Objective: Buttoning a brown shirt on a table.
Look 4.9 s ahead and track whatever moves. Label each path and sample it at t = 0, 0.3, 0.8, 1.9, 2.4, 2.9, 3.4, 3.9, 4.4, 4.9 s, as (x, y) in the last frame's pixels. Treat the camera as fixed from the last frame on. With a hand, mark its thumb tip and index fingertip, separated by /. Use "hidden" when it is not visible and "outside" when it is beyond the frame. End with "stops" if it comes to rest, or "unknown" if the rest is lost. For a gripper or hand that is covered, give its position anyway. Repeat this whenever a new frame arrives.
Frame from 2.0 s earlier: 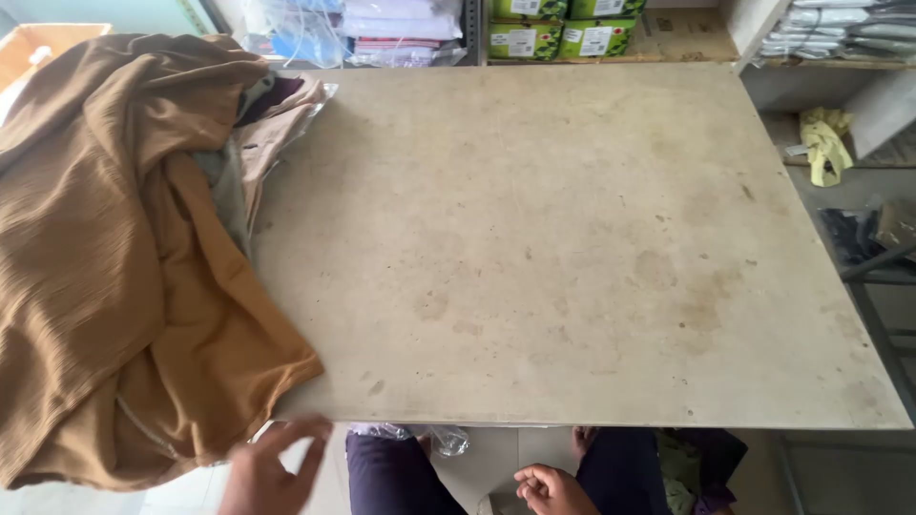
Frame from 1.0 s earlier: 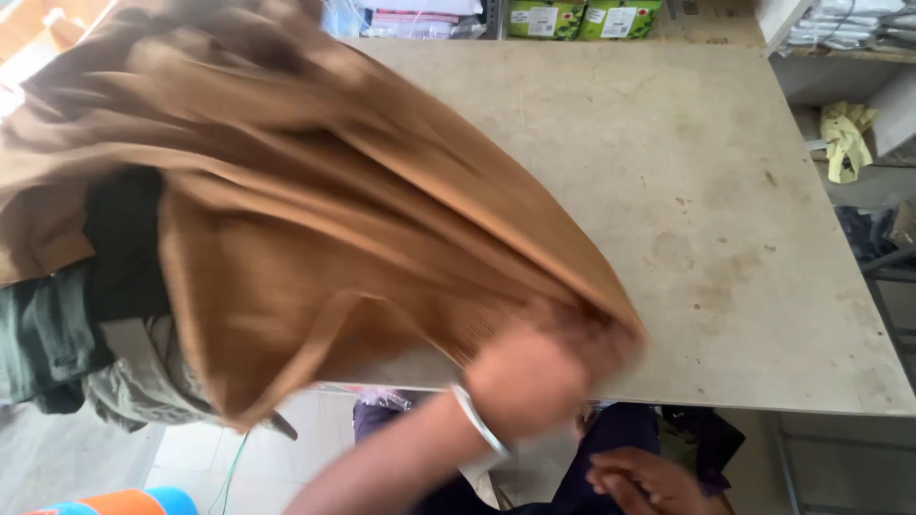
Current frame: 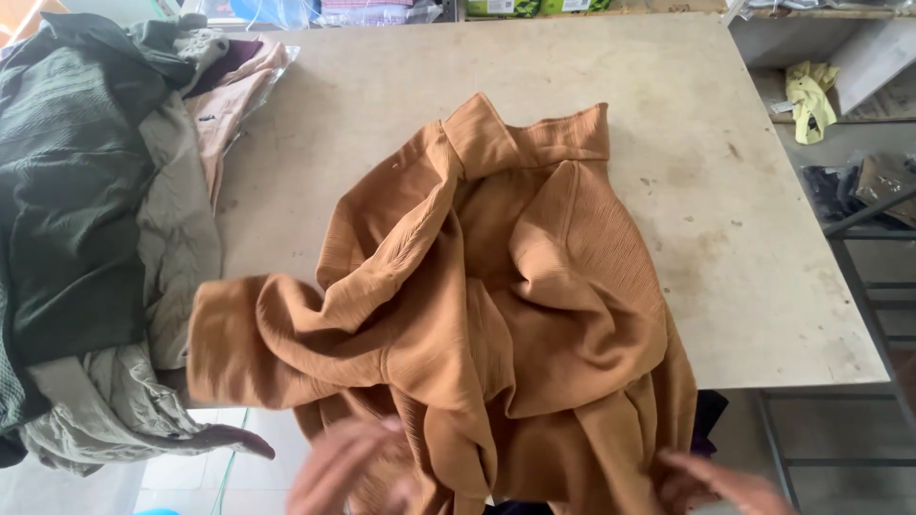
brown button-up shirt: (487, 315) (494, 321) (496, 386) (550, 477) outside (523, 183) (534, 248) (554, 216) (535, 238) (544, 240)
left hand: (425, 473)/(406, 423) (394, 359)/(332, 308) (360, 453)/(283, 388) unknown
right hand: (711, 496)/(712, 453) (642, 425)/(710, 356) (684, 483)/(671, 445) (572, 496)/(571, 470) unknown

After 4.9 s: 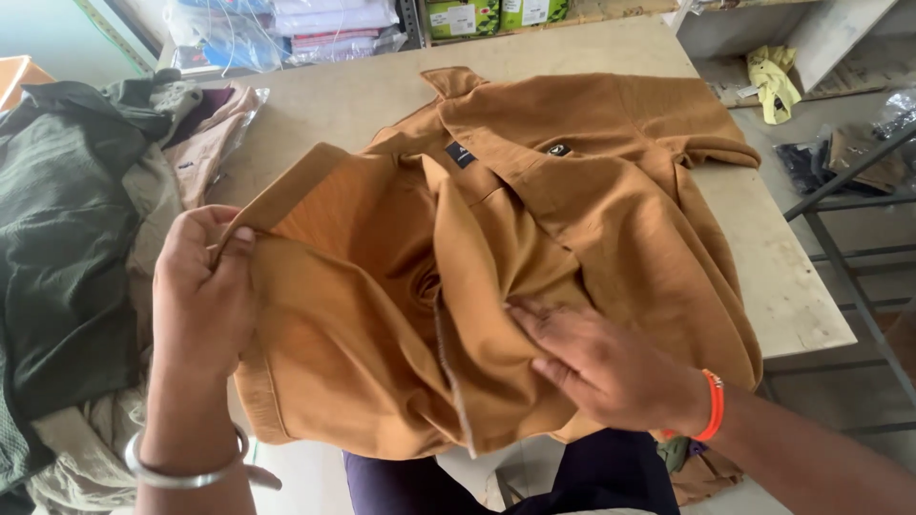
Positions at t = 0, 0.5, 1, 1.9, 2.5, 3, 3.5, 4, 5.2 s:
brown button-up shirt: (508, 265) (494, 279) (512, 266) (498, 246) (489, 246) (498, 250) (495, 253) (494, 251) hidden
left hand: (245, 228)/(245, 225) (226, 269)/(220, 281) (514, 251)/(476, 192) (423, 171)/(421, 147) (496, 219)/(477, 203) (348, 179)/(309, 152) (336, 134)/(322, 144) (382, 100)/(374, 105) unknown
right hand: (535, 364)/(508, 311) (568, 226)/(580, 176) (555, 176)/(572, 135) (586, 150)/(583, 142) (572, 172)/(566, 174) (528, 233)/(526, 225) (525, 225)/(521, 221) (539, 291)/(522, 297) unknown

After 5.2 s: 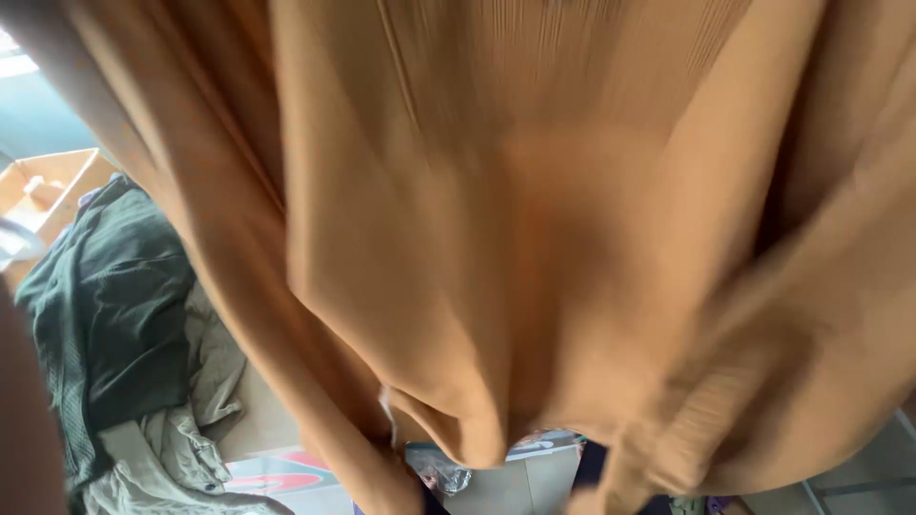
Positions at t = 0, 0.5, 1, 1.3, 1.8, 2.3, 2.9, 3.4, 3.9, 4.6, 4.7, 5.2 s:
brown button-up shirt: hidden (607, 467) (518, 336) (515, 336) (534, 396) (538, 366) (531, 345) (528, 356) stops

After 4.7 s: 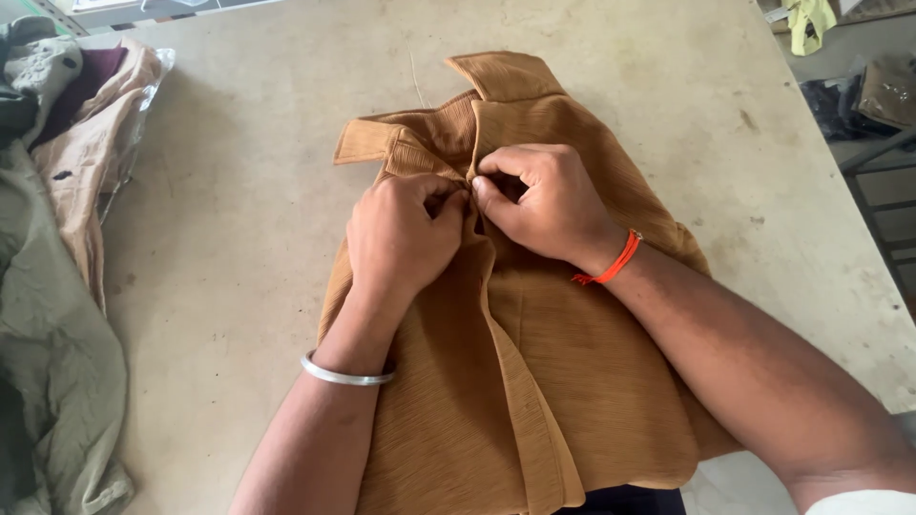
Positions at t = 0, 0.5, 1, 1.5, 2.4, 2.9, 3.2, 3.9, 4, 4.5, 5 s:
left hand: (458, 195)/(452, 184) (451, 190)/(437, 192) (457, 188)/(460, 191) (458, 185)/(462, 194) (466, 186)/(472, 203) (471, 203)/(475, 205) (465, 197)/(475, 202) (466, 192)/(477, 190) (468, 193)/(475, 189) (475, 197)/(481, 190) (474, 189)/(469, 187)
right hand: (478, 181)/(483, 174) (499, 162)/(501, 162) (473, 201)/(484, 196) (482, 187)/(478, 184) (484, 204)/(482, 195) (481, 215)/(481, 204) (481, 215)/(485, 199) (477, 227)/(467, 184) (476, 223)/(468, 180) (478, 212)/(476, 187) (485, 202)/(481, 181)

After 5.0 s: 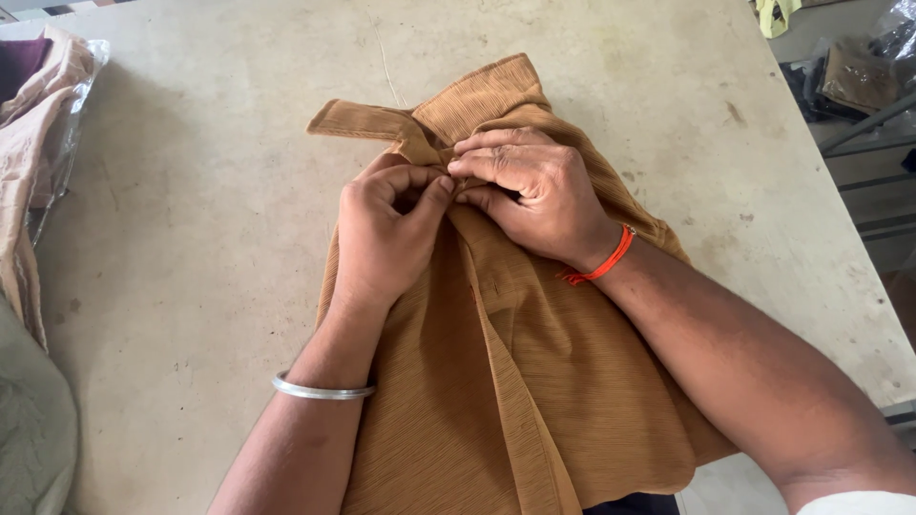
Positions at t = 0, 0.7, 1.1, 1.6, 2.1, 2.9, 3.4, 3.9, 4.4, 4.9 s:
left hand: (447, 181)/(442, 178) (454, 185)/(455, 185) (467, 199)/(468, 192) (470, 198)/(463, 200) (468, 199)/(449, 180) (455, 197)/(454, 180) (451, 180)/(450, 171) (445, 182)/(444, 177) (446, 188)/(452, 179) (463, 192)/(458, 201)
right hand: (459, 193)/(454, 172) (450, 222)/(485, 193) (474, 221)/(472, 189) (483, 192)/(475, 191) (486, 185)/(476, 186) (473, 190)/(478, 196) (481, 172)/(471, 177) (475, 179)/(465, 176) (470, 190)/(468, 181) (464, 204)/(468, 192)

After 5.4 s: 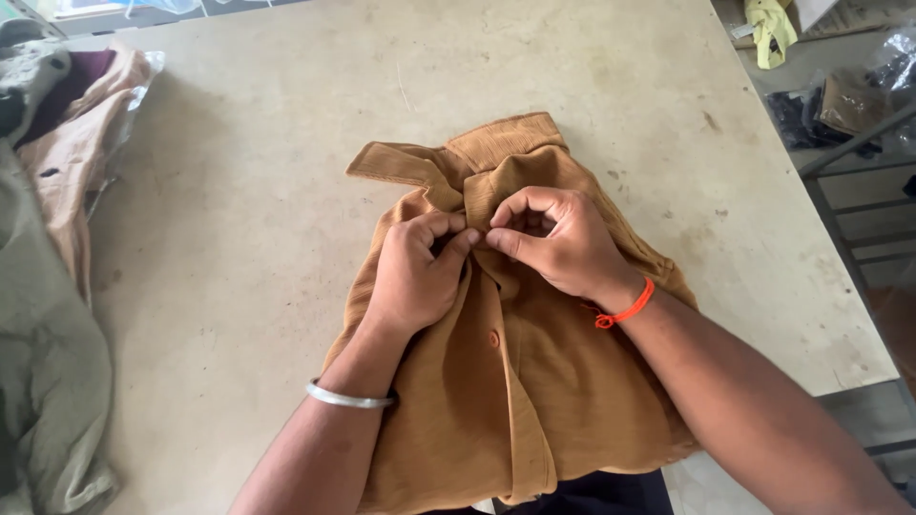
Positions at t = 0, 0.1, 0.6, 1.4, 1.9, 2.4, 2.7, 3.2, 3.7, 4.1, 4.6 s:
brown button-up shirt: (508, 329) (510, 329) (505, 324) (503, 329) (509, 327) (499, 319) (494, 323) (516, 324) (543, 356) (558, 412) (567, 412)
left hand: (473, 233)/(473, 234) (473, 234)/(472, 235) (475, 238)/(482, 234) (476, 246)/(474, 242) (487, 249)/(493, 243) (458, 220)/(453, 215) (443, 214)/(434, 205) (460, 292)/(456, 211) (482, 413)/(453, 259) (487, 361)/(465, 274) (528, 343)/(492, 252)
right hand: (492, 236)/(496, 228) (494, 236)/(498, 225) (494, 245)/(483, 200) (496, 239)/(488, 230) (512, 234)/(493, 218) (500, 245)/(496, 216) (516, 321)/(521, 271) (575, 297)/(574, 285) (609, 453)/(606, 419) outside outside/(567, 472)

